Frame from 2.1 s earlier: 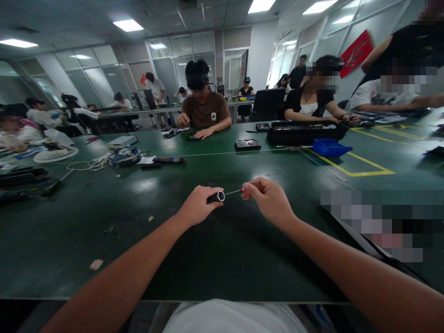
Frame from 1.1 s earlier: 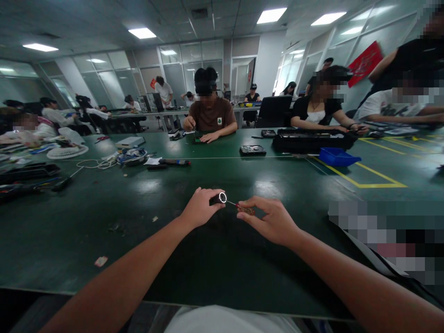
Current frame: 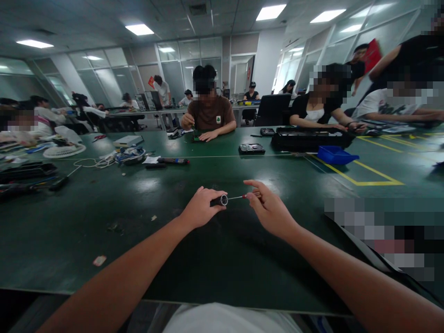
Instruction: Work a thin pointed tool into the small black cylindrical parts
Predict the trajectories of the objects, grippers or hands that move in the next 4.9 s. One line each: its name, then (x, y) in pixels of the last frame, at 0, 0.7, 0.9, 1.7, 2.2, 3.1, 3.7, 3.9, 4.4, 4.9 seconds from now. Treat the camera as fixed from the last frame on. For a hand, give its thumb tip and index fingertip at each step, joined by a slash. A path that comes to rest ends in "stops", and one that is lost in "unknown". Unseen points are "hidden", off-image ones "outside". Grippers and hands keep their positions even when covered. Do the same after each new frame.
right hand: (249, 195)/(243, 183) (251, 190)/(244, 188) (248, 192)/(247, 188) (252, 185)/(249, 189) (248, 193)/(246, 193) (248, 193)/(246, 189) (252, 186)/(250, 191) (249, 189)/(247, 192) (245, 202)/(237, 198) (246, 199)/(238, 194)

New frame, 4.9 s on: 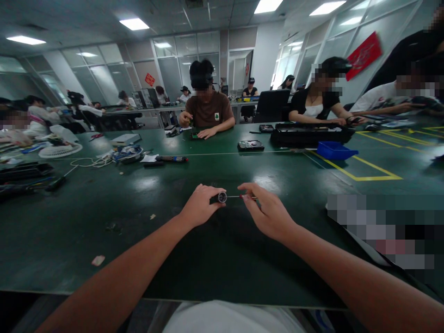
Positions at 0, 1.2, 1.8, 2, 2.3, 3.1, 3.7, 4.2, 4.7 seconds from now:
thin screwdriver with red and orange handle: (243, 196) (243, 198) (248, 188) (245, 190) (245, 192) (244, 192) (242, 193) (244, 193) (245, 195)
right hand: (244, 196)/(237, 191) (246, 195)/(239, 183) (254, 179)/(251, 184) (249, 184)/(247, 186) (248, 188)/(246, 189) (248, 187)/(246, 189) (246, 191)/(245, 190) (249, 189)/(246, 191) (249, 188)/(247, 191)

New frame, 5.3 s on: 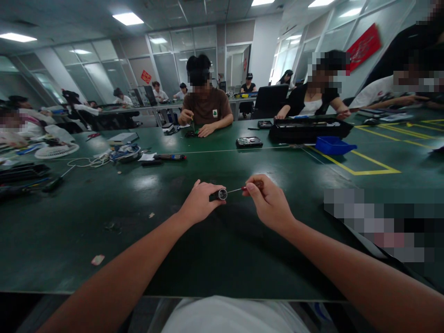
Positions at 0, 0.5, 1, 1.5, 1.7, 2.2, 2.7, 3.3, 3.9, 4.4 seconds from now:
right hand: (248, 184)/(245, 185) (244, 187)/(242, 191) (247, 185)/(243, 178) (253, 174)/(251, 180) (252, 176)/(248, 181) (246, 179)/(245, 183) (244, 188)/(240, 190) (248, 184)/(245, 181) (255, 173)/(252, 180) (251, 179)/(247, 183)

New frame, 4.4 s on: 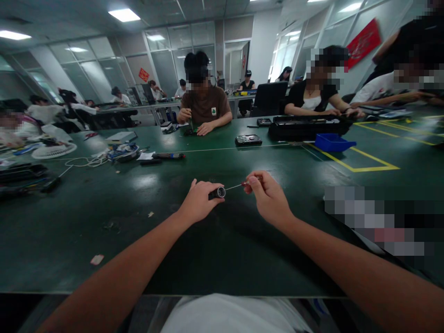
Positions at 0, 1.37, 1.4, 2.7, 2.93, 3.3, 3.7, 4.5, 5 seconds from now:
right hand: (249, 177)/(246, 181) (245, 186)/(239, 178) (245, 187)/(240, 177) (246, 183)/(243, 183) (245, 183)/(243, 183) (245, 184)/(242, 184) (245, 184)/(242, 185) (241, 186)/(244, 188) (246, 183)/(239, 179)

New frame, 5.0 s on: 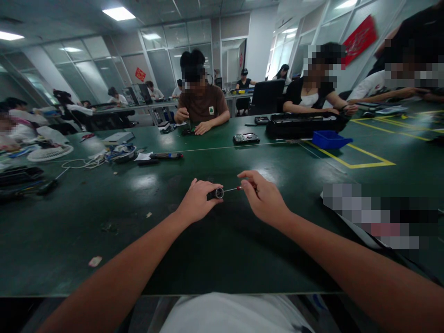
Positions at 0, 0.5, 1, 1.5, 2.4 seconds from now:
black cylindrical part with silver rim: (216, 193) (216, 193) (213, 193) (215, 195) (206, 191)
left hand: (221, 200)/(223, 188) (220, 199)/(223, 188) (216, 199)/(219, 189) (218, 201)/(222, 190) (217, 193)/(214, 189)

